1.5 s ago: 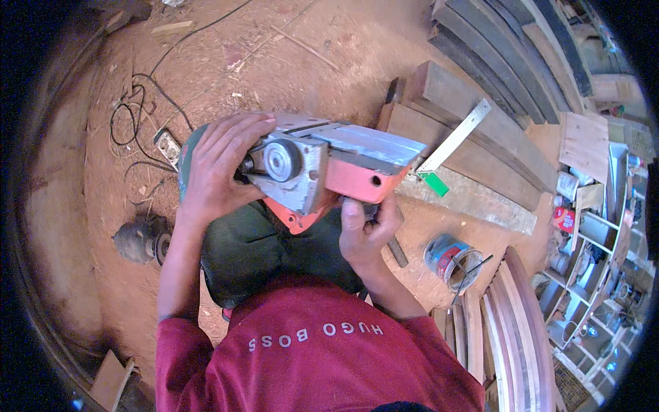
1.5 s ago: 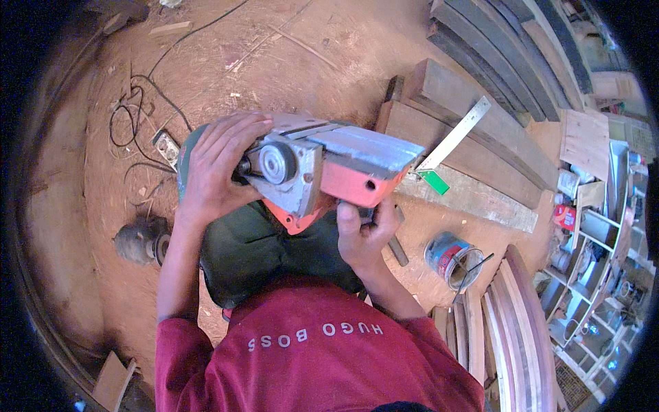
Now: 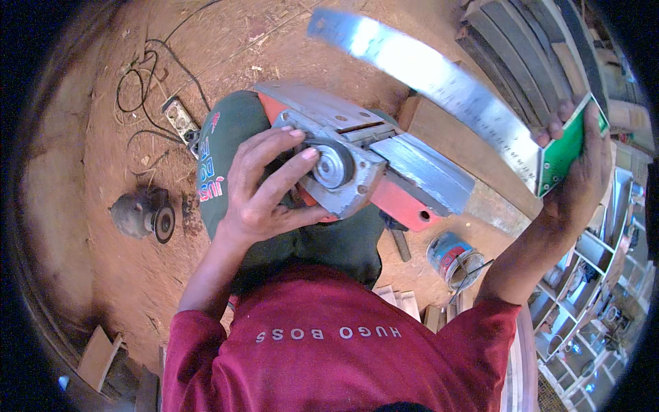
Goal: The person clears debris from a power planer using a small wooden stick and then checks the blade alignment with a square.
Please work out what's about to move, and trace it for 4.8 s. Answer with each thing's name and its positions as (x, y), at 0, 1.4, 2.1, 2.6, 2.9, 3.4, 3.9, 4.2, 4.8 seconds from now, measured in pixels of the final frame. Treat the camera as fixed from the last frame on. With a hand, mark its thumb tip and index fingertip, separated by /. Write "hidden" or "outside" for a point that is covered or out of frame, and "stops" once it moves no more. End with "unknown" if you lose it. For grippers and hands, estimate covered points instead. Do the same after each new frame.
orange and silver power planer: (350, 160) (344, 152) (341, 146) (340, 142) (341, 144) (336, 145) (329, 142) (331, 143) (335, 142)
steel try square with green handle: (468, 103) (423, 119) (420, 114) (417, 110) (416, 112) (403, 115) (410, 107) (413, 107) (404, 112)
left hand: (328, 205)/(314, 152) (326, 201)/(314, 149) (326, 199)/(317, 148) stops
right hand: (596, 117)/(578, 106) (517, 70)/(500, 75) (519, 62)/(501, 73) (524, 60)/(504, 71) (553, 54)/(524, 61) (547, 59)/(518, 58) (548, 63)/(526, 61) (551, 65)/(526, 62) (541, 59)/(516, 59)

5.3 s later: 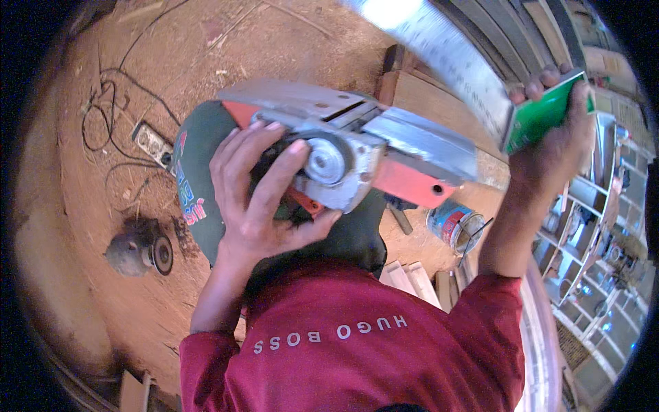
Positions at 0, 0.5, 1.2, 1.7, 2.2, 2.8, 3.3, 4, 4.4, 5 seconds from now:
orange and silver power planer: (340, 142) (362, 163) (325, 154) (321, 150) (318, 158) (315, 161) (314, 169) (313, 174) (314, 168) (322, 153)
steel try square with green handle: (463, 70) (431, 94) stops
left hand: (334, 205)/(307, 148) (370, 260)/(368, 213) (247, 250)/(216, 229) (256, 244)/(213, 218) (262, 244)/(225, 224) (266, 250)/(240, 235) (256, 251)/(234, 229) (285, 299)/(238, 222) (303, 279)/(220, 189) (306, 248)/(212, 185)
right hand: (567, 82)/(539, 70) (467, 136)/(462, 131) (446, 119)/(451, 111) (360, 196)/(363, 148) (356, 190)/(360, 162) (364, 187)/(356, 180) (359, 201)/(349, 198) (351, 219)/(340, 217) (337, 220)/(331, 217) (364, 201)/(359, 196)

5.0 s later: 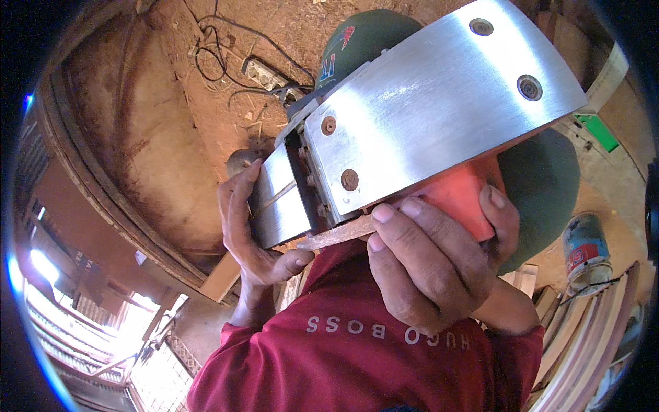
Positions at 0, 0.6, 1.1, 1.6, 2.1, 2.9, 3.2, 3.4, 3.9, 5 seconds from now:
orange and silver power planer: (381, 144) (373, 141) (354, 144) (355, 138) (351, 148) (336, 151) (325, 154) (313, 160) (266, 232) (368, 327)
left hand: (319, 264)/(253, 165) (282, 256)/(247, 156) (307, 221)/(262, 159) (317, 199)/(264, 154) (301, 229)/(286, 138) (310, 242)/(259, 142) (316, 223)/(256, 168) (303, 220)/(253, 183) (299, 301)/(164, 296) (331, 375)/outside
right hand: (378, 262)/(379, 250) (383, 232)/(404, 208) (355, 211)/(414, 123) (343, 201)/(409, 112) (357, 206)/(426, 122) (354, 208)/(423, 96) (350, 212)/(398, 88) (355, 211)/(384, 61) (334, 242)/outside (330, 265)/(439, 276)

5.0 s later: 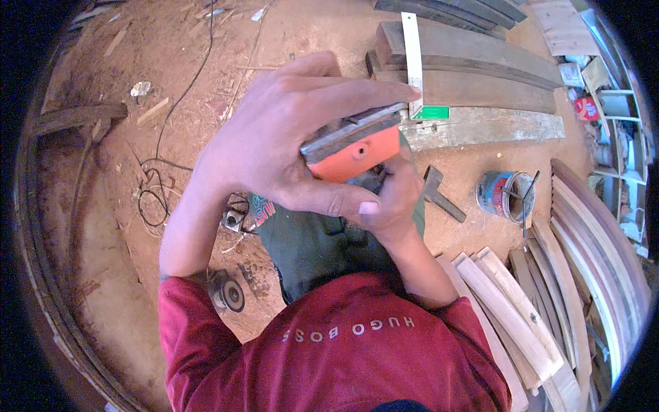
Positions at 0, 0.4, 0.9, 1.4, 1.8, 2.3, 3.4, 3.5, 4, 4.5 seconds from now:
orange and silver power planer: (348, 144) (365, 150) (377, 156) (386, 155) (383, 149) (388, 141) (388, 137) (386, 133) (380, 137) (370, 140)
left hand: (360, 207)/(383, 94) (441, 115)/(413, 91) (440, 101)/(409, 90) (458, 134)/(407, 90) (430, 117)/(401, 92) (426, 66)/(403, 80) (421, 54)/(401, 84) (411, 46)/(384, 96) (408, 48)/(400, 78) (401, 196)/(380, 154)
right hand: (321, 186)/(364, 146) (350, 161)/(401, 132) (364, 169)/(393, 136) (414, 151)/(379, 142) (392, 150)/(356, 145) (372, 165)/(389, 141) (391, 156)/(395, 134) (394, 150)/(391, 132) (398, 143)/(376, 139) (442, 106)/(458, 110)

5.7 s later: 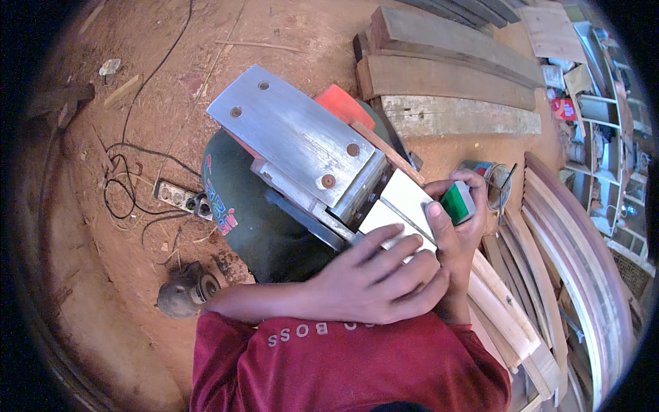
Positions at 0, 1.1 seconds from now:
orange and silver power planer: (329, 170) (358, 174)
steel try square with green handle: (461, 198) (471, 176)
left hand: (419, 282)/(439, 271) (313, 197)/(321, 103)
right hand: (428, 205)/(458, 173) (393, 228)/(429, 177)

